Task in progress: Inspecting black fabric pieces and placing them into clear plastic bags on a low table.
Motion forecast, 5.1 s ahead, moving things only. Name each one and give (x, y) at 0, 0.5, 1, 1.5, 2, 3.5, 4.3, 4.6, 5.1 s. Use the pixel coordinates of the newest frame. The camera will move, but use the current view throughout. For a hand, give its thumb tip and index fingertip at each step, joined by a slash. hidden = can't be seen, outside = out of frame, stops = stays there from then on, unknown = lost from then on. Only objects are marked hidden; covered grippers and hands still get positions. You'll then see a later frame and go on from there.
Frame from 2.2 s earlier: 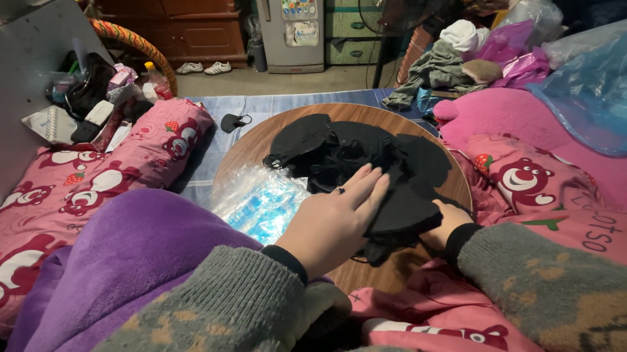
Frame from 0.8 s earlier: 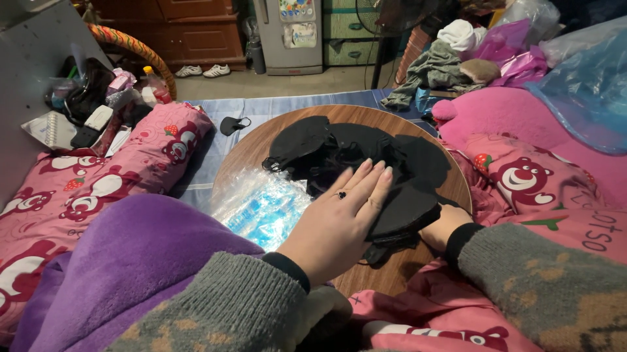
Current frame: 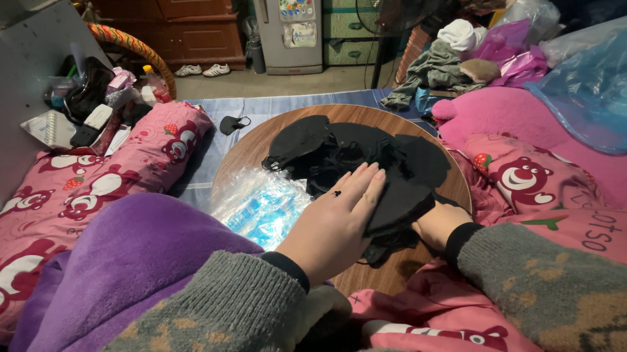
stack of black fabric masks: (396, 203) (394, 202) (392, 201) (372, 209) (343, 195) (361, 208) (365, 221) (364, 217) (339, 192)
black fabric mask: hidden hidden (438, 200) (429, 199) (423, 197) (365, 197) hidden hidden hidden
left hand: (371, 217)/(382, 177) (376, 221)/(384, 184) (376, 218)/(383, 182) (371, 199)/(370, 181) (335, 168)/(344, 190) (370, 185)/(373, 198) (379, 204)/(369, 222) (373, 194)/(368, 221) (329, 167)/(331, 193)
right hand: (411, 220)/(411, 206) (413, 221)/(416, 210) (423, 222)/(423, 230) (408, 235)/(411, 214) (428, 167)/(433, 164) (373, 168)/(371, 156) (343, 186)/(335, 171) (352, 185)/(347, 154) (386, 192)/(389, 175)

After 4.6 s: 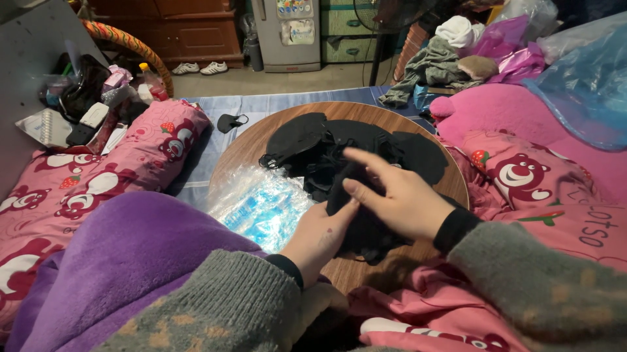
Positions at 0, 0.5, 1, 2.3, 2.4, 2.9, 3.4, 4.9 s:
stack of black fabric masks: (361, 215) (336, 191) (338, 192) (335, 198) (335, 199) (328, 197) (330, 198) (359, 210)
black fabric mask: hidden hidden (418, 209) (419, 208) (421, 209) (428, 207) (362, 202) (362, 201)
left hand: (369, 193)/(365, 219) (325, 165)/(328, 191) (330, 167)/(331, 193) (327, 174)/(329, 201) (330, 171)/(330, 199) (318, 172)/(321, 197) (317, 163)/(326, 193) (369, 179)/(370, 201)
right hand: (349, 183)/(344, 152) (384, 190)/(386, 173) (406, 225)/(416, 195) (419, 211)/(419, 210) (421, 214)/(422, 210) (422, 179)/(424, 178) (366, 172)/(358, 174) (362, 180)/(363, 165)

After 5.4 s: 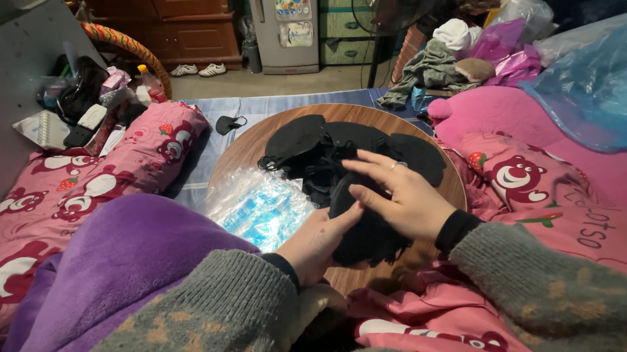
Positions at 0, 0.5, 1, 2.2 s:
left hand: (372, 197)/(372, 215) (364, 195)/(373, 210) (370, 212)/(359, 222) (370, 183)/(367, 210)
right hand: (351, 188)/(344, 162) (359, 184)/(351, 159) (342, 190)/(327, 168) (356, 200)/(346, 181)

